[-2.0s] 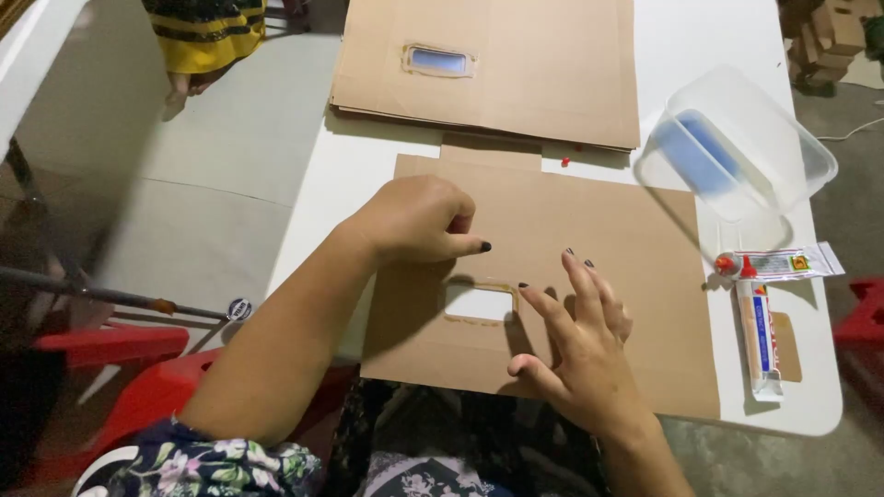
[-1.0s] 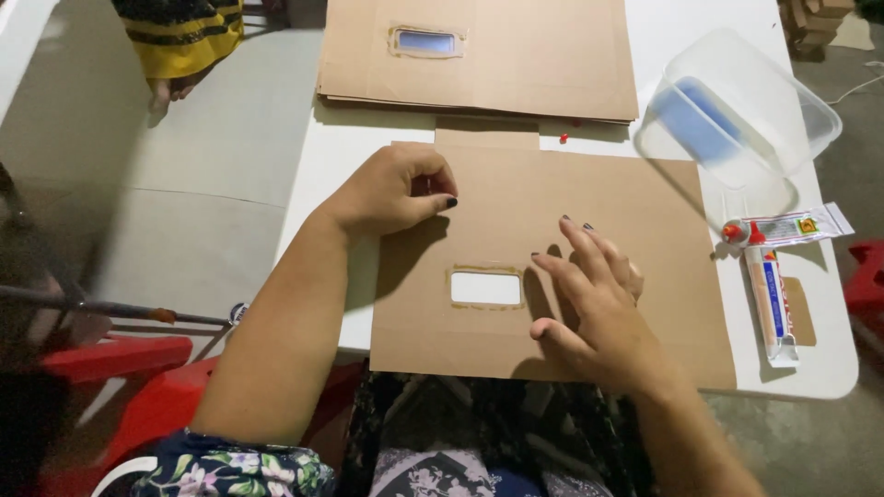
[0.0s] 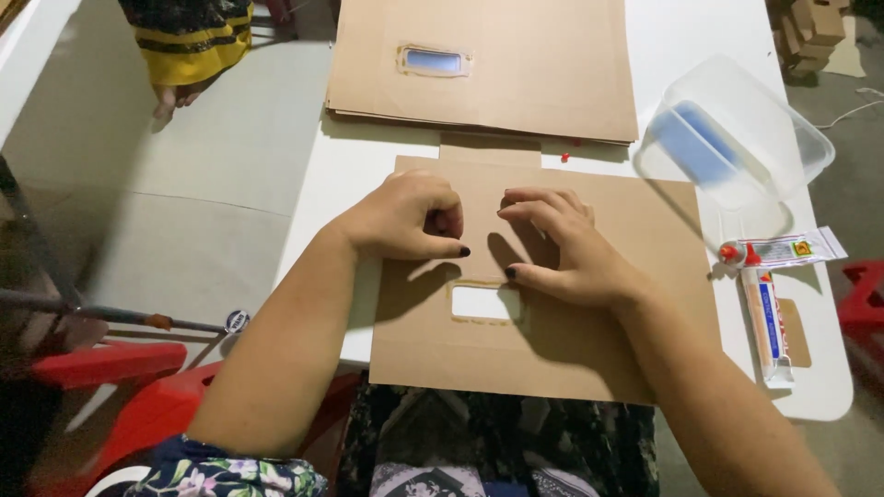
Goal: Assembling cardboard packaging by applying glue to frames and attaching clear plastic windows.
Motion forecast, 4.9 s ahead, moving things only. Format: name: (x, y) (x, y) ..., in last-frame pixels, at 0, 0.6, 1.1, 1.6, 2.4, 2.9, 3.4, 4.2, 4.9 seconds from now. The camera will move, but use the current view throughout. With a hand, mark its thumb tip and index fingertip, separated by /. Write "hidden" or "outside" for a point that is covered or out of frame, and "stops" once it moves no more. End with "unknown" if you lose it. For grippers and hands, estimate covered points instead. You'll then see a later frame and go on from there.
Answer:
left hand: (464, 252)/(449, 238) (477, 249)/(451, 234) (477, 339)/(494, 264) (472, 397)/(476, 321) (462, 390)/(466, 342) (365, 305)/(334, 260) (399, 300)/(377, 257) stops
right hand: (507, 274)/(500, 214) (510, 269)/(499, 216) (558, 325)/(539, 305) (523, 407)/(528, 332) (538, 392)/(536, 362) (574, 377)/(548, 361) (498, 391)/(500, 342) (602, 321)/(611, 281) (512, 390)/(514, 337)

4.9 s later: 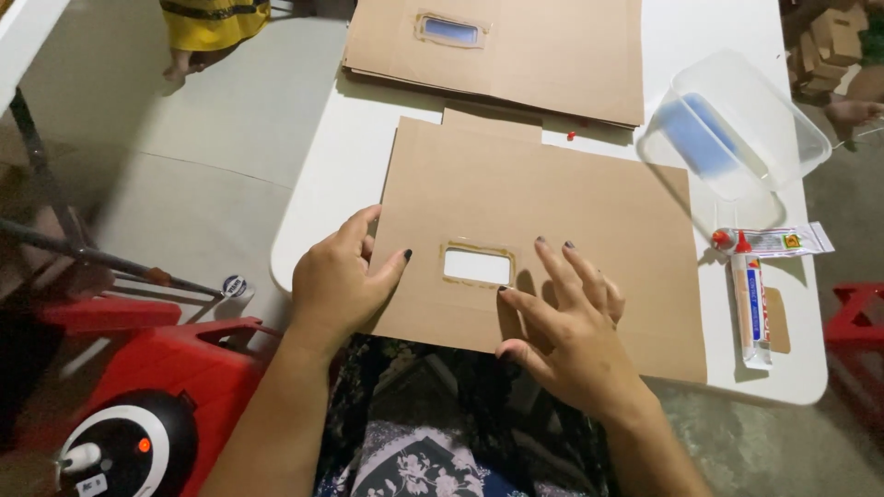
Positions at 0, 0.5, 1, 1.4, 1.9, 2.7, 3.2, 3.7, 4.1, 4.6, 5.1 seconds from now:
left hand: (400, 258)/(378, 213) (400, 258)/(378, 212) (401, 258)/(379, 211) (400, 255)/(375, 210) (398, 258)/(376, 212) (384, 252)/(373, 203) (397, 236)/(387, 178) (395, 231)/(389, 184) (402, 243)/(387, 183) (391, 239)/(374, 175) (401, 239)/(381, 181)
right hand: (499, 348)/(506, 299) (459, 358)/(465, 293) (430, 334)/(436, 268) (431, 317)/(445, 250) (473, 312)/(486, 245) (502, 312)/(515, 260) (626, 287)/(649, 241) (644, 287)/(670, 248) (645, 289)/(666, 249) (662, 296)/(729, 246) (682, 290)/(714, 246)

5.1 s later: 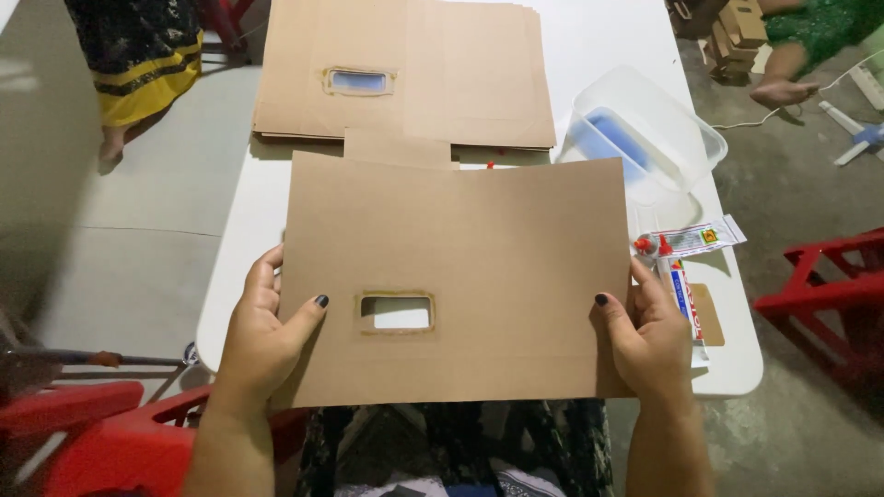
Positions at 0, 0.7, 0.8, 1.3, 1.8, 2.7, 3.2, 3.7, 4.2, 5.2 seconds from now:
left hand: (324, 300)/(297, 242) (335, 300)/(301, 242) (335, 301)/(307, 246) (361, 306)/(367, 263) (359, 306)/(367, 261) (363, 329)/(374, 278) (368, 335)/(371, 279) (370, 338)/(372, 286) (371, 339)/(366, 273) (389, 410)/(368, 330)
right hand: (609, 302)/(631, 256) (568, 315)/(575, 280) (567, 316)/(576, 278) (537, 326)/(542, 326) (435, 372)/(446, 293) (435, 379)/(444, 293) (434, 377)/(441, 298) (426, 384)/(440, 300) (434, 409)/(437, 326) (438, 406)/(435, 339)

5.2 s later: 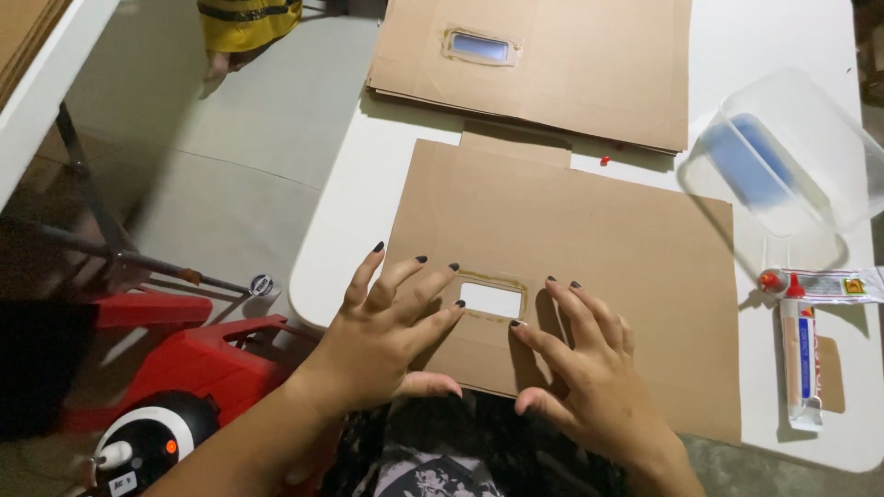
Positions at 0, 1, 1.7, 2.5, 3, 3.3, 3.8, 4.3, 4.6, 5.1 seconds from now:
left hand: (466, 397)/(456, 312) (458, 318)/(465, 273) (457, 318)/(465, 281) (459, 320)/(465, 281) (442, 303)/(458, 269) (443, 305)/(458, 269) (442, 306)/(459, 268) (444, 306)/(459, 268) (440, 306)/(455, 268) (433, 298)/(449, 264)
right hand: (515, 404)/(519, 334) (517, 401)/(519, 330) (515, 369)/(533, 300) (506, 362)/(526, 296) (452, 369)/(464, 325) (473, 381)/(497, 323) (666, 341)/(670, 299) (695, 355)/(688, 339) (767, 496)/(764, 458) (526, 395)/(530, 340)

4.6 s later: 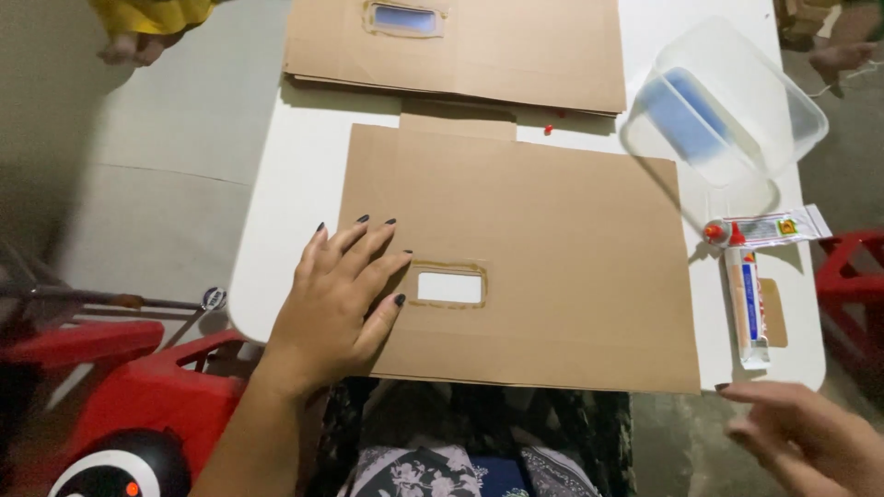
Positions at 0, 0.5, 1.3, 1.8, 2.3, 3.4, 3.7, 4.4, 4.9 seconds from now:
left hand: (396, 300)/(407, 258) (386, 294)/(398, 256) (408, 248)/(392, 188) (409, 269)/(390, 194) (418, 269)/(385, 188) (412, 255)/(391, 198) (401, 235)/(387, 193) (436, 129)/(435, 109) (407, 149)/(389, 121)
right hand: (726, 436)/(721, 400) (495, 377)/(491, 323) (417, 386)/(426, 312) (416, 385)/(423, 310) (417, 387)/(424, 310) (522, 311)/(516, 248) (598, 282)/(598, 238) (595, 207)/(602, 169) (590, 210)/(584, 185)

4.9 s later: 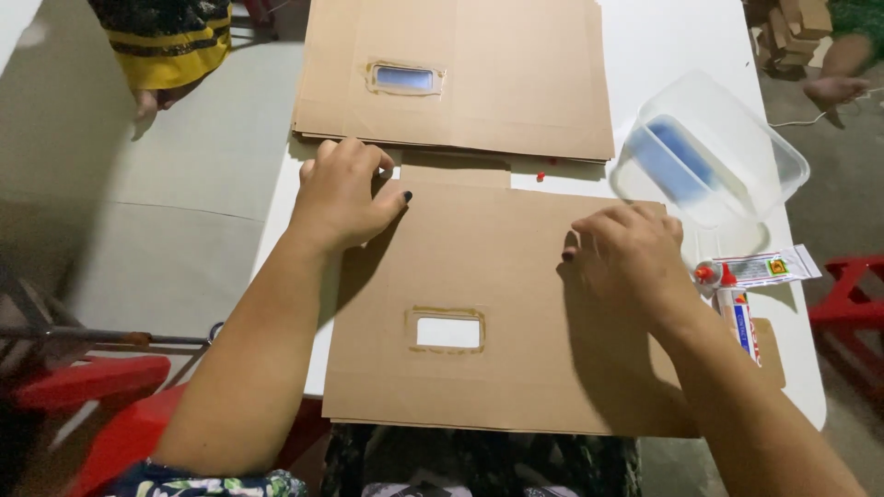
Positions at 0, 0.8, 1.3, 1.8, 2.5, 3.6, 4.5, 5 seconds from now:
red, white and blue Castol glue tube: (739, 320) (739, 320) (739, 320) (739, 320) (739, 320) (715, 358) (671, 368) hidden
flattened silver glue tube: (762, 269) (762, 269) (762, 269) (762, 269) (762, 269) (762, 269) (735, 268) (616, 323)
small red glue cap: hidden hidden hidden hidden (636, 336) hidden (551, 245) (567, 283)
left hand: (402, 199)/(386, 172) (415, 226)/(395, 183) (408, 227)/(392, 185) (409, 225)/(397, 185) (617, 354)/(629, 313) (534, 224)/(536, 214) (552, 256)/(556, 242) (565, 293)/(574, 277)
right hand: (579, 254)/(573, 229) (592, 236)/(594, 220) (769, 332)/(778, 321) (712, 308)/(713, 302) (651, 340)/(660, 310) (700, 371)/(710, 327) (708, 283)/(704, 255) (578, 321)/(591, 287)

